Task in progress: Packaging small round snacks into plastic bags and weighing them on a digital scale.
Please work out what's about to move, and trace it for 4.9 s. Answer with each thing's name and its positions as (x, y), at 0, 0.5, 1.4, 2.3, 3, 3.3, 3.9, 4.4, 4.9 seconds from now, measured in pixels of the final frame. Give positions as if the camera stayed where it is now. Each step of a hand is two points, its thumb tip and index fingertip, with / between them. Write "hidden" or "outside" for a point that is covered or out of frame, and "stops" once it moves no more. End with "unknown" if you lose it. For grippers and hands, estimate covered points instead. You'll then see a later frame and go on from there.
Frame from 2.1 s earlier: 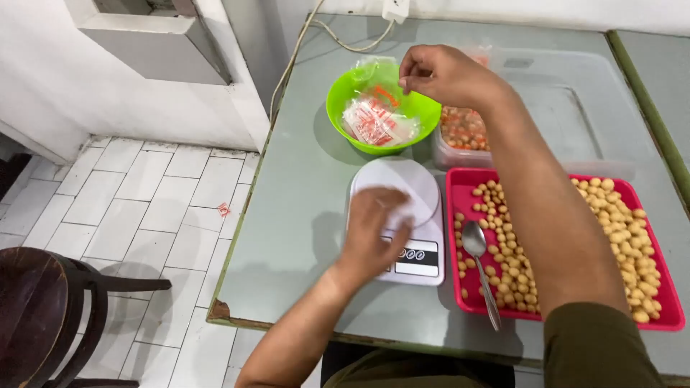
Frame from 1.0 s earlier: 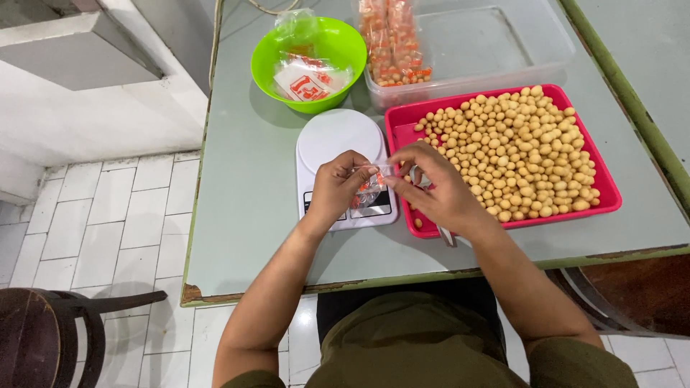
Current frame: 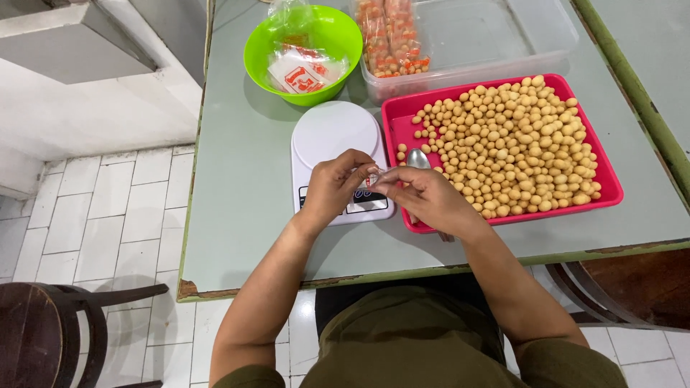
small clear plastic bag with orange print: (372, 180) (370, 187) (380, 172) (371, 204) (371, 200) (371, 198) stops
metal spoon: (429, 192) (429, 192) (429, 192) (429, 192) (429, 192) (429, 192) (429, 192) (444, 189) (498, 121)
left hand: (377, 168)/(375, 166) (377, 166)/(376, 152) (374, 167)/(370, 157) (374, 198)/(394, 197) (371, 178)/(393, 189) (374, 181)/(395, 184) (354, 184)/(394, 188) (356, 178)/(395, 184) (354, 178)/(394, 185)
right hand: (381, 190)/(374, 185) (379, 196)/(376, 185) (416, 170)/(393, 164) (390, 207)/(375, 211) (389, 213)/(368, 177) (402, 207)/(381, 191) (450, 253)/(431, 214) (454, 213)/(439, 200) (506, 141)/(497, 136)

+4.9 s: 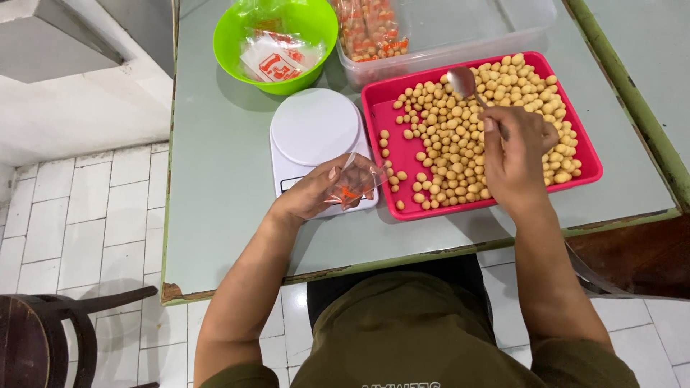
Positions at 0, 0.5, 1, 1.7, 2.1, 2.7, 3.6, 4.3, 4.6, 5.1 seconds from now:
small clear plastic bag with orange print: (350, 185) (350, 186) (350, 185) (346, 183) (348, 182) (349, 182) (362, 184) (356, 187) (354, 175) (360, 171)
metal spoon: (480, 102) (423, 133) (453, 182) (428, 161) (470, 179) (473, 178) (506, 143) (401, 152) (403, 134) (417, 167)
left hand: (335, 169)/(377, 173) (333, 169)/(378, 175) (334, 169)/(378, 175) (324, 167)/(371, 171) (327, 163)/(374, 168) (328, 164)/(375, 169) (356, 164)/(378, 178) (349, 161)/(381, 167) (336, 170)/(357, 152) (343, 164)/(380, 154)
right hand: (489, 123)/(480, 119) (432, 159)/(420, 146) (474, 206)/(447, 182) (435, 185)/(415, 173) (489, 206)/(460, 189) (500, 171)/(477, 175) (568, 111)/(541, 130) (411, 129)/(398, 130) (426, 106)/(415, 107) (427, 152)/(410, 149)

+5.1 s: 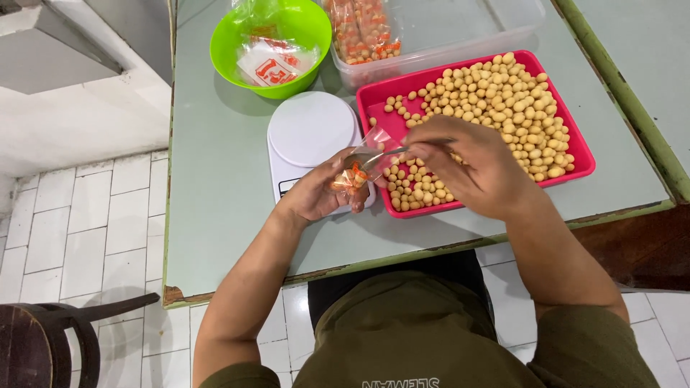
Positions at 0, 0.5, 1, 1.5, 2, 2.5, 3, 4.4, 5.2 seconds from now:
small clear plastic bag with orange print: (356, 169) (349, 164) (343, 163) (346, 162) (351, 163) (365, 167) stops
metal spoon: (399, 150) (474, 94) (414, 95) (448, 151) (460, 155) (481, 103) (405, 126) (452, 158) (496, 114)
left hand: (338, 162)/(375, 153) (331, 151)/(366, 142) (324, 148)/(360, 138) (325, 149)/(361, 139) (335, 150)/(364, 141) (353, 155)/(381, 154) (346, 152)/(376, 165) (342, 147)/(367, 154) (350, 148)/(378, 166)
right hand: (419, 146)/(402, 144) (527, 82)/(521, 80) (439, 82)/(433, 82) (473, 140)/(464, 141) (491, 133)/(488, 140) (531, 68)/(526, 76) (420, 108)/(412, 105) (473, 143)/(467, 148) (542, 89)/(532, 93)

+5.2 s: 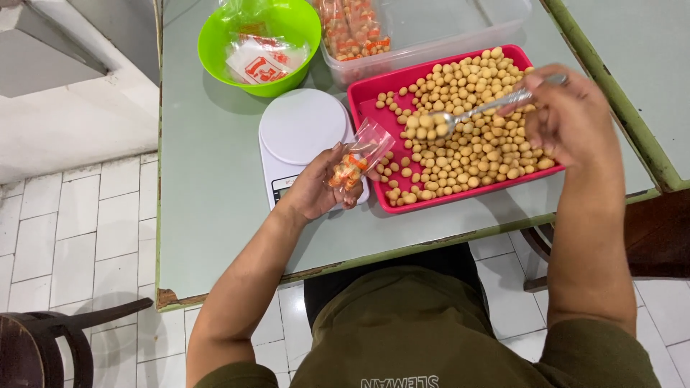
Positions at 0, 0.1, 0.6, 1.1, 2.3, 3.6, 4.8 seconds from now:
small clear plastic bag with orange print: (354, 163) (355, 163) (351, 159) (333, 153) (334, 153) (340, 158) (327, 153)
metal spoon: (485, 107) (488, 92) (400, 112) (422, 83) (437, 150) (386, 134) (394, 184)
left hand: (342, 144)/(370, 162) (340, 147)/(373, 161) (338, 145)/(365, 158) (313, 143)/(349, 144) (313, 144)/(353, 137) (325, 148)/(360, 154) (304, 147)/(346, 129)
right hand: (529, 82)/(520, 86) (533, 61)/(524, 68) (418, 87)/(411, 91) (480, 72)/(465, 72) (468, 129)/(463, 130) (430, 133)/(414, 125) (399, 232)/(388, 181)

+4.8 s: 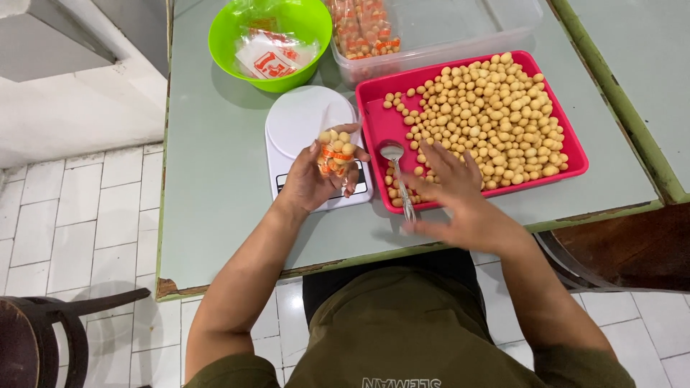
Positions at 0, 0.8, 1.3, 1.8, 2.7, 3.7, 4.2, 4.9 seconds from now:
small clear plastic bag with orange print: (335, 151) (357, 115) (370, 122) (347, 130) (347, 135) (336, 137) (319, 136) (300, 134)
left hand: (312, 144)/(354, 128) (362, 152)/(363, 141) (367, 169)/(363, 148) (356, 150)/(350, 140) (337, 141)/(340, 109) (340, 134)/(338, 116) (307, 119)/(314, 115) (289, 112)/(294, 118)
right hand: (404, 232)/(395, 181) (368, 91)/(357, 84) (386, 96)/(372, 95) (356, 152)/(350, 112) (355, 162)/(347, 123) (339, 143)/(339, 119) (321, 117)/(317, 113) (296, 105)/(298, 110)

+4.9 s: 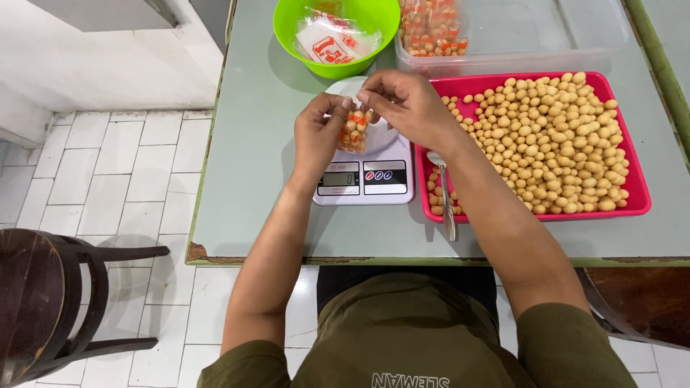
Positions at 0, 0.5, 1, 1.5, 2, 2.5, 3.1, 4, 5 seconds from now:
small clear plastic bag with orange print: (354, 126) (352, 116) (352, 120) (352, 120) (352, 120) (352, 120) (352, 120) (352, 120) (396, 153)
left hand: (347, 103)/(350, 109) (289, 87)/(311, 81) (278, 89)/(306, 79) (276, 91)/(303, 83) (276, 92)/(304, 84) (276, 95)/(305, 84) (277, 95)/(305, 84) (277, 94)/(306, 83) (407, 170)/(407, 145)
right hand: (359, 96)/(359, 101) (370, 95)/(372, 90) (381, 90)/(383, 90) (386, 88)/(388, 89) (383, 89)/(385, 90) (385, 92)/(388, 94) (387, 93)/(388, 95) (384, 99)/(387, 91) (433, 132)/(440, 100)

